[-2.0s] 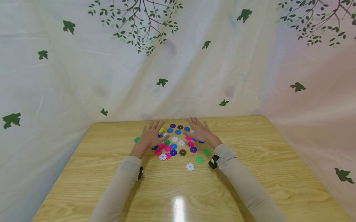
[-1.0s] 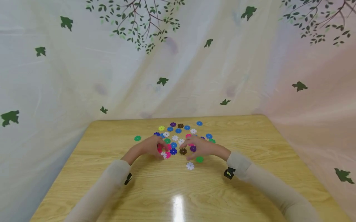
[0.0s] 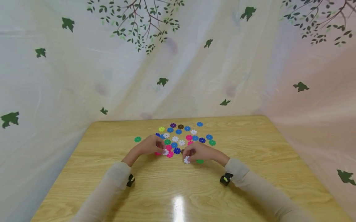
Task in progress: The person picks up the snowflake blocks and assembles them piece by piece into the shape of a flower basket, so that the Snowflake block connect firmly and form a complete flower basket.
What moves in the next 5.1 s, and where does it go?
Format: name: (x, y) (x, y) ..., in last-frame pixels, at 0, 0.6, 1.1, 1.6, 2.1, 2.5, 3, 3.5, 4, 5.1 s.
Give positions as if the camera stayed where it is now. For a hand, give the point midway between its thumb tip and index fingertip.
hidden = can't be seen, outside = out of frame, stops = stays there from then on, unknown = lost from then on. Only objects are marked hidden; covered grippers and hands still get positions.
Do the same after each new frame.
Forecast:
white snowflake block: (165, 152) (170, 133) (173, 128) (174, 131) (176, 130) (173, 127) (171, 126) (170, 127) (170, 127) (172, 128)
white snowflake block: (187, 160) (183, 134) (179, 127) (178, 129) (179, 129) (174, 131) (167, 133) stops
light green snowflake block: (200, 161) (200, 161) (200, 161) (200, 161) (200, 161) (200, 161) (200, 161) (200, 161) (198, 158) (179, 128)
left hand: (165, 151) (170, 132) (172, 126) (174, 128) (176, 128) (173, 125) stops
right hand: (186, 159) (184, 134) (180, 125) (179, 127) (180, 126) (177, 126) (179, 130) (196, 158) (198, 159) (181, 128)

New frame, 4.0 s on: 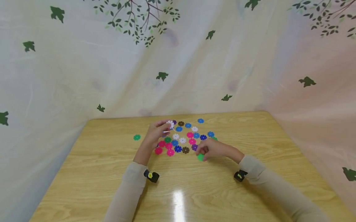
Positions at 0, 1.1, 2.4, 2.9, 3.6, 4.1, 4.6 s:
light green snowflake block: (200, 157) (180, 126) (176, 126) (171, 127) (171, 128) stops
right hand: (200, 158) (182, 126) (178, 126) (180, 130) (194, 147) (196, 152) (195, 154)

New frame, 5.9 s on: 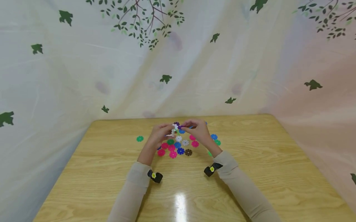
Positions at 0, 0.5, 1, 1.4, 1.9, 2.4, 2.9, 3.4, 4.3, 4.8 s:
purple snowflake block: (180, 127) (181, 126) (181, 126) (180, 126) (175, 128) (173, 128) (173, 132) (172, 133) (172, 134) hidden
brown snowflake block: (188, 152) (188, 152) (188, 152) (188, 152) (188, 152) (188, 152) (189, 153) (188, 143) (179, 129) (179, 127)
right hand: (182, 127) (184, 126) (183, 127) (180, 127) (180, 133) (188, 150) (189, 154) (188, 142) (180, 129) (180, 127)

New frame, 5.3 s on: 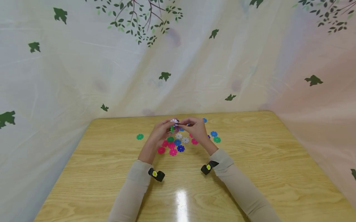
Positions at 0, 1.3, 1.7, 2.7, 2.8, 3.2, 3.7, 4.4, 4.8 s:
brown snowflake block: (179, 124) (174, 128) (174, 129) (176, 131) (176, 131) stops
light green snowflake block: (212, 150) (212, 150) (212, 150) (185, 130) (183, 128) stops
right hand: (180, 124) (209, 148) (212, 152) (186, 129) (184, 128) stops

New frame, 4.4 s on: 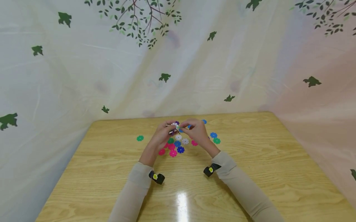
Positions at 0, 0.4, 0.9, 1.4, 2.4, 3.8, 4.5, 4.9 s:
brown snowflake block: (179, 131) (178, 132) (176, 133) (175, 131) (168, 131) stops
light green snowflake block: (180, 128) (180, 127) (177, 129) (177, 129) (171, 130) stops
pink snowflake block: (195, 143) (195, 143) (195, 143) (195, 143) (195, 143) (186, 132) (176, 127) (176, 126)
right hand: (180, 127) (181, 127) (178, 129) (178, 129) (193, 139) (185, 131) (177, 127) (177, 127)

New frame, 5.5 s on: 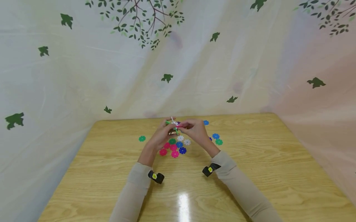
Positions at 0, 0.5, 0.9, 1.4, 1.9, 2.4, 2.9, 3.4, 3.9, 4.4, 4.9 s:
white snowflake block: (175, 124) (173, 123) (171, 123) (172, 125) (175, 129) (174, 131) (175, 132) (176, 132) (177, 130) (176, 129) (176, 127)
pink snowflake block: (179, 125) (176, 127) (173, 129) (172, 130) (174, 135) (174, 137) (174, 138) (175, 138) (176, 136) (176, 135) (175, 134)
dark blue snowflake block: (182, 150) (182, 150) (182, 150) (182, 150) (182, 150) (185, 149) (183, 135) (181, 132) (180, 131) (179, 131) (177, 131)
left hand: (176, 121) (174, 118) (172, 119) (173, 121) (176, 125) (176, 128) (176, 128) (177, 128) (177, 127) (178, 127) (175, 125)
right hand: (179, 127) (177, 128) (178, 132) (183, 147) (182, 152) (184, 149) (183, 134) (182, 132) (181, 131) (180, 131) (177, 132)

